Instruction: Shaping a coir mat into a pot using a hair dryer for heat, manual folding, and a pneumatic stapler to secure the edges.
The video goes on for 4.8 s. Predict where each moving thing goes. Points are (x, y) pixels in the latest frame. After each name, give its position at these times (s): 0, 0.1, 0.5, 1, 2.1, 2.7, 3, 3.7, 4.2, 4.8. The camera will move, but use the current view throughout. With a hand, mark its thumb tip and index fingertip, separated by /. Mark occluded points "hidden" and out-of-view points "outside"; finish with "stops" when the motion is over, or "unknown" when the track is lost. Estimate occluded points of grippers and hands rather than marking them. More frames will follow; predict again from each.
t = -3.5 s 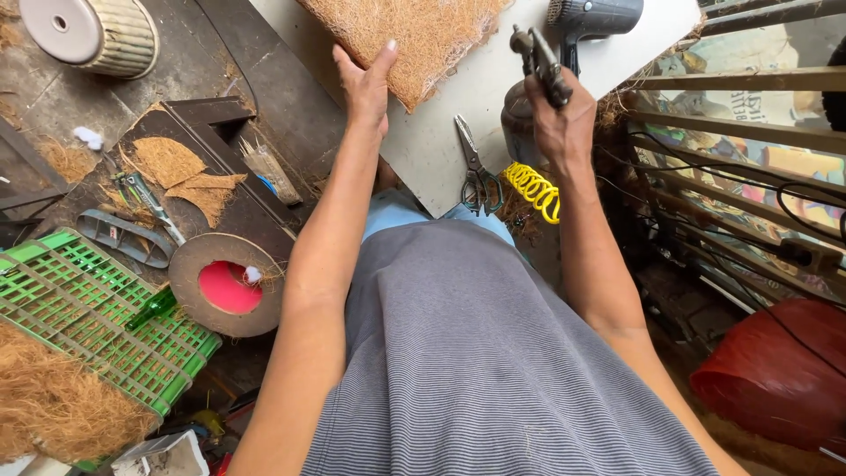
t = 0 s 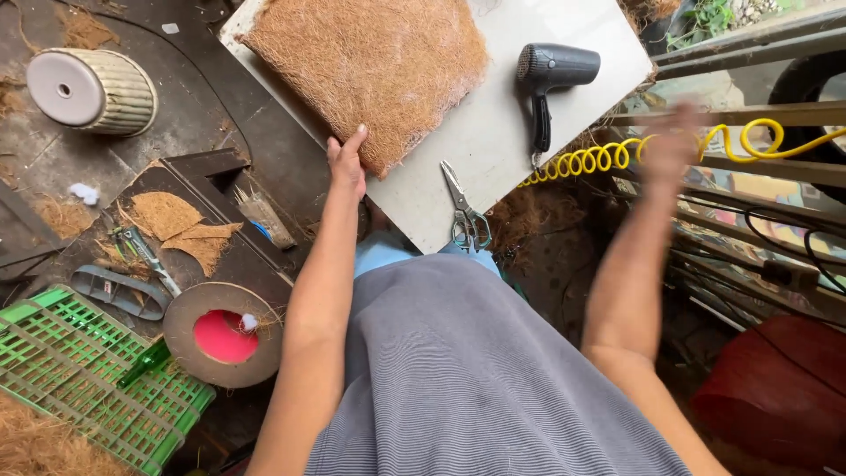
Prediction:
brown coir mat: (368, 69) (372, 68) (361, 66) (361, 77) (369, 83) (374, 88) stops
dark grey hair dryer: (554, 71) (554, 71) (539, 82) (440, 151) (430, 160) (487, 105) (503, 85) (445, 144) (428, 157) (456, 136)
left hand: (369, 127)/(332, 140) (367, 125)/(330, 140) (348, 107)/(318, 124) (357, 120)/(323, 132) (352, 123)/(332, 140) stops
right hand: (707, 137)/(729, 109) (553, 124)/(589, 100) (537, 135)/(542, 117) (455, 195)/(446, 191) (443, 201)/(438, 190) (492, 146)/(485, 150) (509, 120)/(499, 128) (463, 185)/(452, 179) (446, 193)/(440, 182) (468, 180)/(461, 171)

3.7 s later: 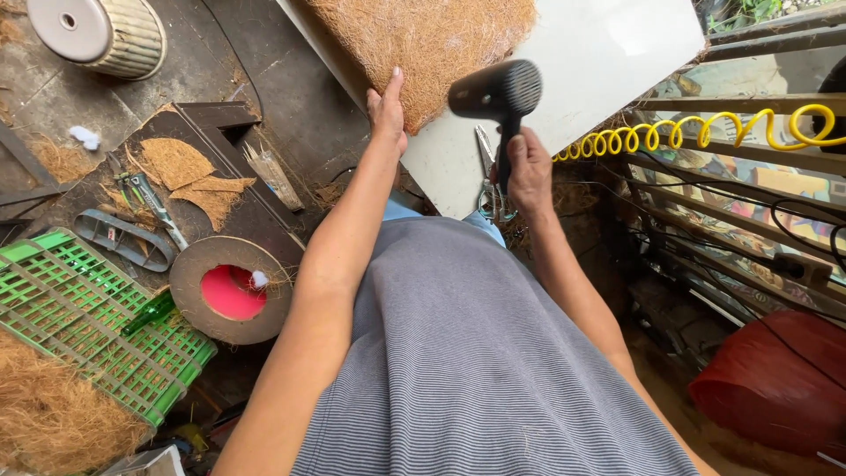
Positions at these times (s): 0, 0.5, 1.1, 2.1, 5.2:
brown coir mat: (420, 36) (420, 36) (423, 36) (424, 35) (443, 60)
dark grey hair dryer: (500, 97) (478, 110) (512, 89) (481, 115) hidden
left hand: (400, 68)/(369, 90) (400, 67)/(367, 89) (400, 67)/(367, 89) (402, 67)/(367, 90) (457, 103)/(439, 120)
right hand: (518, 140)/(501, 135) (497, 149)/(487, 139) (523, 135)/(512, 128) (504, 152)/(493, 145) (794, 68)/(785, 64)

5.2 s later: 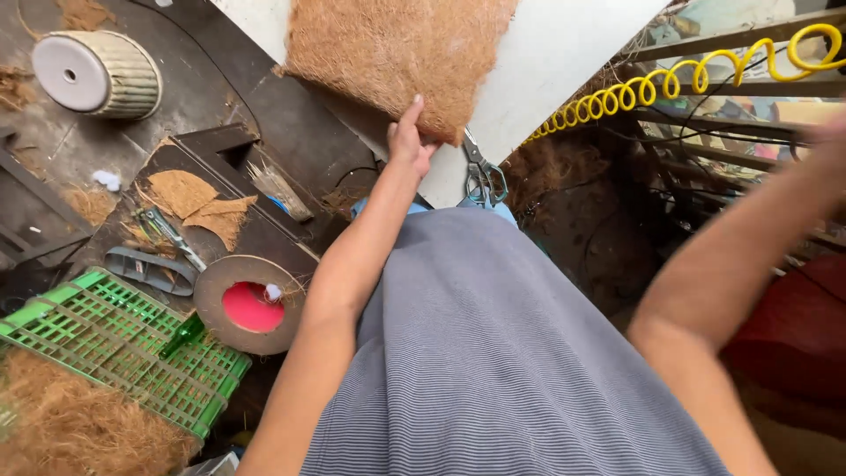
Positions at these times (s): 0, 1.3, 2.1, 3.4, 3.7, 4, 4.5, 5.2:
brown coir mat: (399, 53) (325, 21) (360, 36) (367, 36) stops
left hand: (418, 95)/(409, 113) (265, 90)/(251, 75) (436, 72)/(466, 39) (448, 62)/(452, 50) (434, 36)/(432, 9) (438, 38)/(426, 10) (436, 41)/(423, 17) (424, 9)/outside
right hand: outside (441, 59)/(448, 21) (451, 81)/(473, 68) (442, 73)/(459, 79) (444, 75)/(461, 75) (442, 79)/(459, 82) (448, 74)/(468, 66) (435, 41)/(445, 49)

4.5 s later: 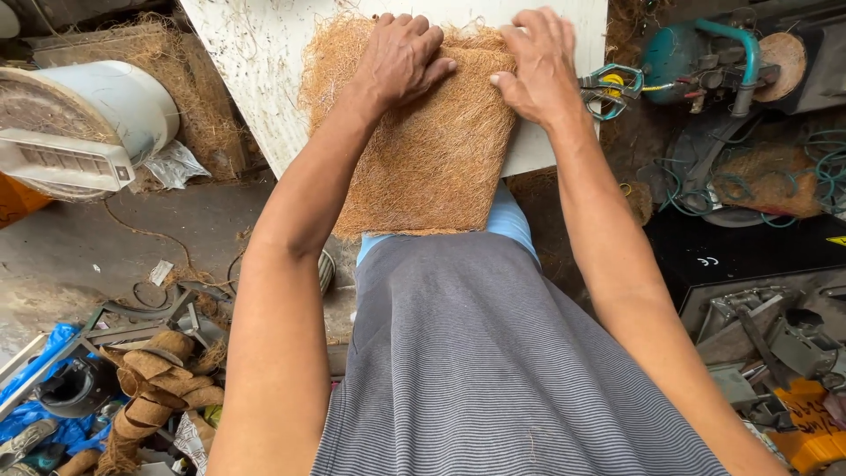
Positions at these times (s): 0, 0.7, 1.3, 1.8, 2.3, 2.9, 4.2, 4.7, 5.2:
left hand: (457, 63)/(426, 60) (425, 60)/(390, 42) (433, 69)/(395, 43) (446, 70)/(432, 25) (443, 73)/(418, 52) (441, 55)/(394, 38) (463, 69)/(443, 59) (462, 65)/(439, 65) (466, 59)/(441, 61)
right hand: (496, 74)/(505, 44) (462, 73)/(469, 57) (471, 72)/(471, 50) (473, 71)/(473, 53) (483, 78)/(447, 44) (477, 75)/(449, 49) (483, 74)/(466, 34) (516, 75)/(525, 58) (514, 74)/(526, 58)

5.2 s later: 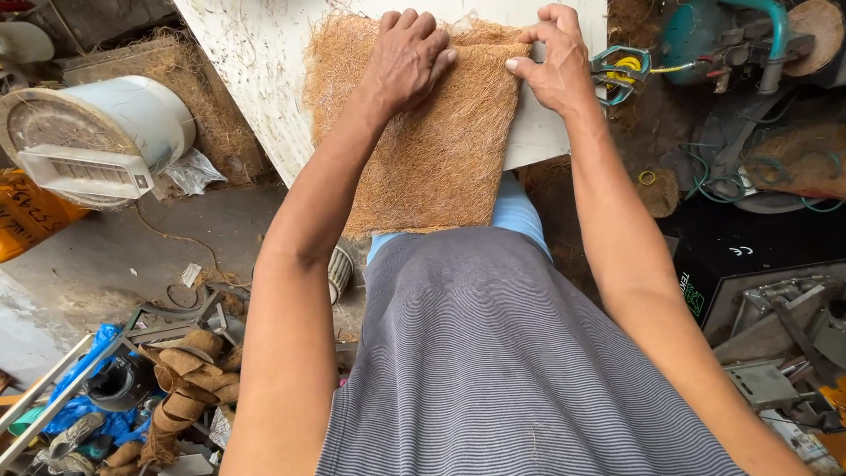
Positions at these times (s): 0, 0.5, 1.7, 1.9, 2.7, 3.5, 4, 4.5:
left hand: (456, 51)/(433, 54) (456, 51)/(437, 53) (453, 51)/(435, 49) (453, 52)/(435, 49) (452, 51)/(433, 52) (420, 50)/(399, 51) (418, 50)/(394, 59) (418, 46)/(399, 43)
right hand: (508, 63)/(521, 46) (509, 66)/(515, 42) (486, 52)/(495, 44) (488, 50)/(490, 11) (475, 45)/(473, 38) (474, 47)/(444, 40) (457, 45)/(439, 45) (420, 36)/(421, 23)

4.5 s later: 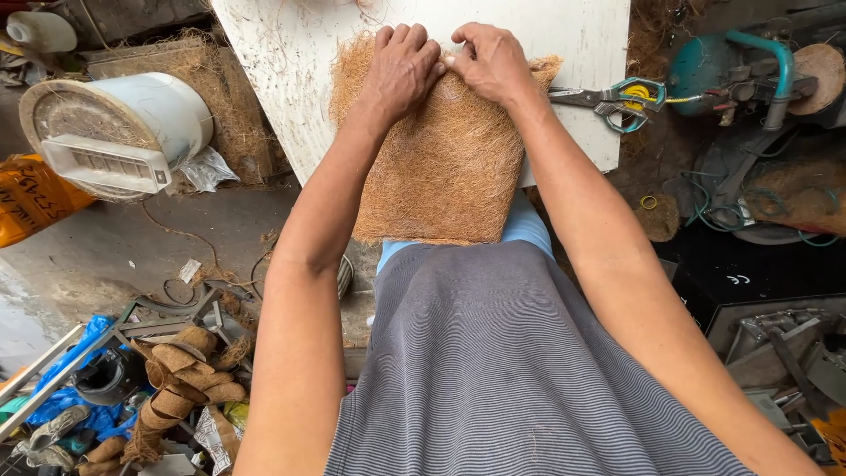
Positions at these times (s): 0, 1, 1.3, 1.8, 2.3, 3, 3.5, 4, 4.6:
left hand: (447, 63)/(428, 60) (429, 66)/(402, 59) (412, 51)/(396, 54) (412, 53)/(395, 59) (413, 47)/(397, 51) (363, 57)/(339, 26) (398, 75)/(383, 49) (398, 66)/(383, 65) (394, 57)/(374, 31)
right hand: (450, 55)/(452, 42) (455, 66)/(449, 52) (459, 60)/(439, 52) (453, 60)/(426, 44) (424, 73)/(426, 64) (408, 53)/(413, 59) (410, 52)/(417, 61) (413, 47)/(419, 59) (418, 71)/(414, 71)

